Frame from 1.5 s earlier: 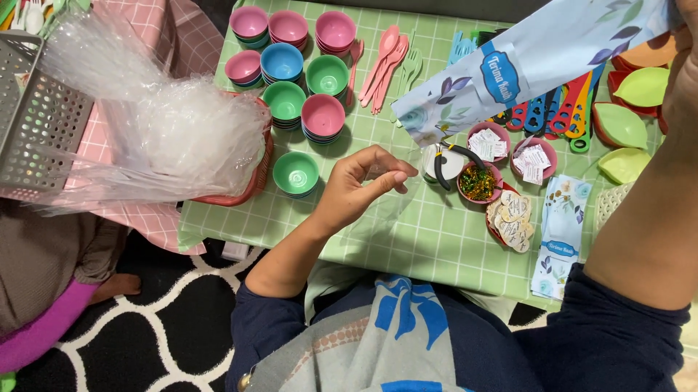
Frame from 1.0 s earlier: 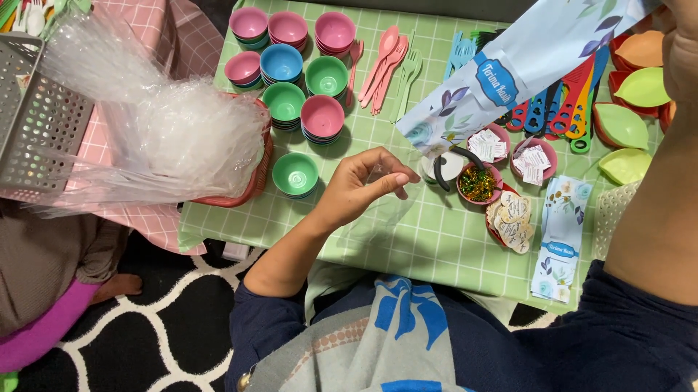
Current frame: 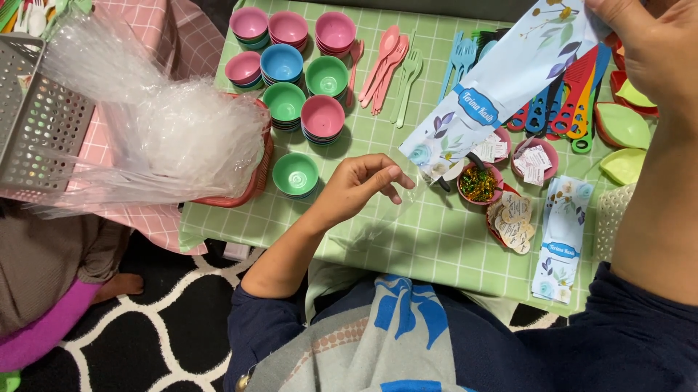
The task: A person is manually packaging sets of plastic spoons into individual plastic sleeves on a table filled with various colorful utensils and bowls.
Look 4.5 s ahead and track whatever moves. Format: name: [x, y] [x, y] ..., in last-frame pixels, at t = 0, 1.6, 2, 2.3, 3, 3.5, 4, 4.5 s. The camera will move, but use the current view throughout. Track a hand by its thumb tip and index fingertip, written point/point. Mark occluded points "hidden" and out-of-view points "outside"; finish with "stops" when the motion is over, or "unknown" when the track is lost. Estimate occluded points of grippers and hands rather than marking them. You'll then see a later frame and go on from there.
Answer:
light blue floral card: [502, 87] [475, 93] [459, 93] [445, 91] [449, 106] [460, 81] [457, 76] [447, 85]
clear plastic sleeve: [384, 218] [404, 234] [406, 225] [404, 221] [396, 223] [402, 210] [400, 206] [386, 200]
left hand: [396, 169]/[406, 184] [425, 176]/[441, 168] [428, 158]/[439, 145] [424, 155]/[426, 136] [412, 183]/[412, 147] [430, 168]/[432, 132] [428, 155]/[429, 112] [397, 124]/[411, 110]
right hand: [601, 1]/outside [540, 8]/[552, 39] [496, 23]/[497, 19] [475, 35]/[460, 16] [482, 52]/[474, 40] [464, 103]/[486, 54] [444, 102]/[458, 75] [433, 108]/[448, 88]

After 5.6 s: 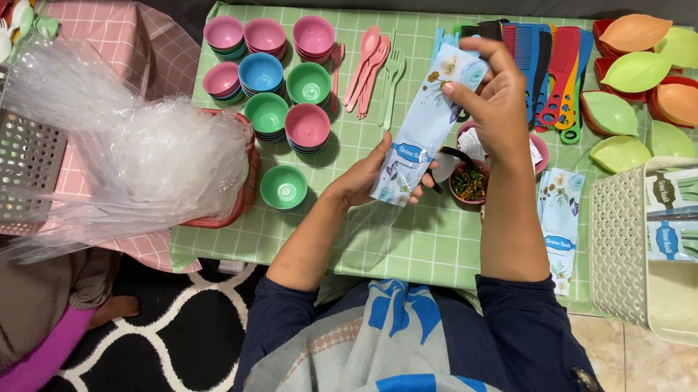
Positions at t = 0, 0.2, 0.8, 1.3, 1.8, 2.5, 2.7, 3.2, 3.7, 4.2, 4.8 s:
light blue floral card: [428, 123] [418, 133] [414, 146] [394, 143] [398, 152] [383, 132] stops
clear plastic sleeve: [382, 212] [379, 213] [378, 214] [365, 206] [373, 203] [376, 190] stops
light blue plastic spoon: hidden [461, 51] [461, 51] [461, 51] [461, 51] [461, 51] [450, 57] [450, 0] outside [356, 29] [367, 65]
left hand: [388, 133]/[437, 166] [388, 130]/[434, 163] [390, 132]/[437, 164] [373, 125]/[419, 151] [381, 132]/[424, 157] [364, 119]/[407, 132] stops
right hand: [444, 85]/[461, 46] [436, 89]/[440, 62] [444, 96]/[441, 85] [416, 84]/[408, 81] [415, 100]/[408, 100] [470, 35]/[485, 22] [469, 36]/[488, 24] outside outside/[438, 2] [411, 40]/[407, 39] [402, 60]/[398, 60]

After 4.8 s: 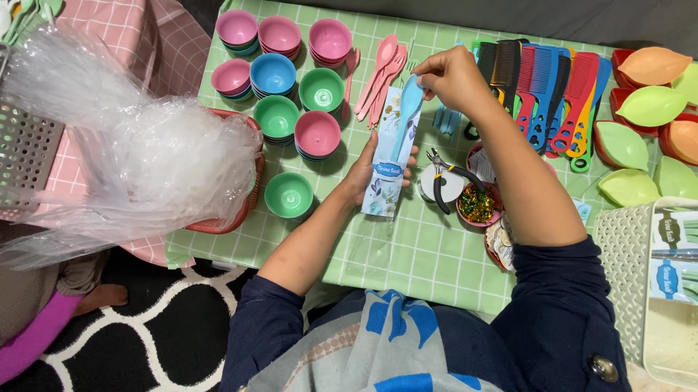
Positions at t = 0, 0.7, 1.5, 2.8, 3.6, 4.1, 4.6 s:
light blue floral card: [393, 151] [410, 142] [407, 144] [384, 160] stops
light blue plastic spoon: [404, 123] [428, 120] [438, 135] [395, 174] stops
light blue plastic fork: [461, 92] [461, 92] [461, 92] [461, 92] [461, 92] [460, 96] [471, 70]
left hand: [376, 131]/[418, 150] [388, 154]/[411, 147] [395, 169]/[406, 147] [369, 131]/[407, 149] [374, 132]/[409, 151] stops
right hand: [418, 78]/[414, 78] [441, 63]/[435, 65] [438, 77]/[432, 80] [456, 53]/[454, 53] [460, 69]/[475, 80] [448, 69]/[460, 69] [489, 38]/[496, 20]

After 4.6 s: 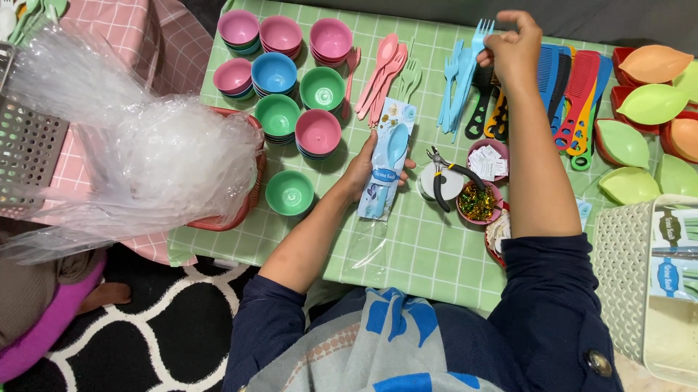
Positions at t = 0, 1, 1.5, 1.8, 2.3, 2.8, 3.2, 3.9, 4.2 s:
light blue plastic fork: [470, 68] [385, 135] [380, 155] [379, 153] [379, 158] [379, 170] [383, 169] stops
right hand: [489, 36]/[496, 18] [398, 92]/[398, 87] [390, 114]/[386, 108] [385, 114]/[377, 104] [399, 130]/[371, 103] [391, 132]/[377, 122] [400, 124]/[388, 122] [476, 59]/[471, 65] [464, 87]/[473, 87]

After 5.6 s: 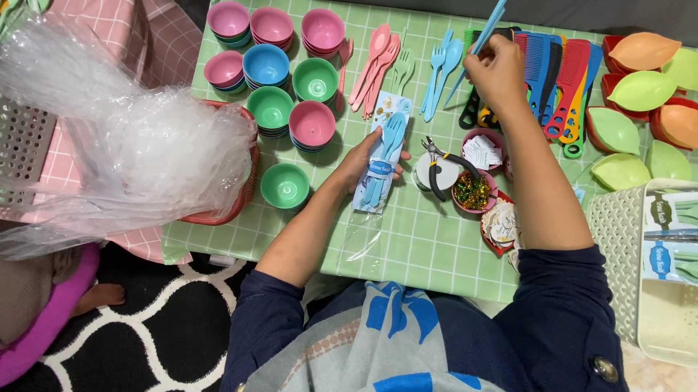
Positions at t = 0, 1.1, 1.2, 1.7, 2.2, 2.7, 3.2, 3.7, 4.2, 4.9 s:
light blue floral card: [383, 152] [383, 153] [383, 154] [382, 154] [385, 156] [387, 158] [384, 158] [381, 156] [380, 157] [399, 157]
light blue plastic spoon: [385, 159] [385, 160] [385, 160] [385, 160] [389, 162] [390, 164] [388, 162] [386, 161] [384, 163] [405, 165]
light blue plastic fork: [382, 159] [382, 160] [382, 160] [382, 160] [385, 162] [387, 164] [384, 162] [382, 161] [382, 163] [402, 167]
pair of light blue chopsticks: [477, 50] [463, 81] [462, 82] [454, 84] [434, 85] [385, 113] [378, 128] [366, 149] [365, 164] [398, 202]
left hand: [380, 129]/[405, 143] [380, 130]/[405, 145] [379, 131]/[405, 145] [371, 125]/[407, 143] [376, 127]/[410, 143] [378, 129]/[411, 147] [376, 128]/[409, 143] [372, 125]/[406, 143] [370, 125]/[404, 139] [416, 174]/[426, 158]
right hand: [471, 58]/[470, 57] [471, 49]/[475, 26] [473, 48]/[477, 26] [465, 56]/[476, 16] [464, 31]/outside [400, 72]/[400, 45] [394, 89]/[393, 71] [383, 99]/[375, 94] [377, 111]/[379, 103] [414, 95]/[410, 78]

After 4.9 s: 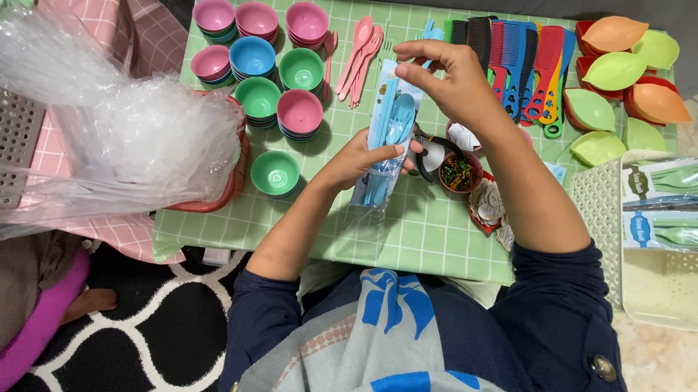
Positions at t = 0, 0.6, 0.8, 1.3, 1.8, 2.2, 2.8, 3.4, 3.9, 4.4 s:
light blue floral card: [386, 133] [414, 121] [421, 123] [418, 134] [412, 147] [406, 157] [401, 158] [404, 157] [396, 151] [358, 119]
clear plastic sleeve: [372, 191] [392, 182] [398, 177] [402, 173] [402, 168] [401, 166] [401, 161] [404, 154] [399, 146] [355, 111]
light blue plastic spoon: [393, 142] [418, 127] [424, 129] [420, 145] [415, 155] [409, 162] [404, 163] [405, 162] [398, 156] [368, 130]
light blue plastic fork: [389, 144] [415, 130] [420, 132] [416, 148] [412, 157] [406, 164] [401, 166] [404, 165] [397, 159] [367, 134]
pair of light blue chopsticks: [381, 135] [404, 122] [410, 124] [406, 138] [403, 149] [396, 158] [391, 160] [394, 159] [386, 153] [350, 130]
left hand: [403, 149]/[413, 135] [431, 140]/[441, 129] [439, 144]/[450, 127] [442, 142]/[457, 126] [445, 142]/[456, 135] [445, 139]/[448, 129] [440, 142]/[444, 116] [433, 137]/[434, 108] [391, 164]/[390, 156] [360, 130]/[353, 120]
right hand: [397, 68]/[393, 53] [427, 62]/[423, 36] [430, 67]/[429, 39] [440, 75]/[433, 61] [439, 83]/[428, 82] [435, 100]/[422, 107] [425, 108]/[427, 109] [430, 110]/[435, 106] [417, 107]/[422, 103] [405, 148]/[399, 148]

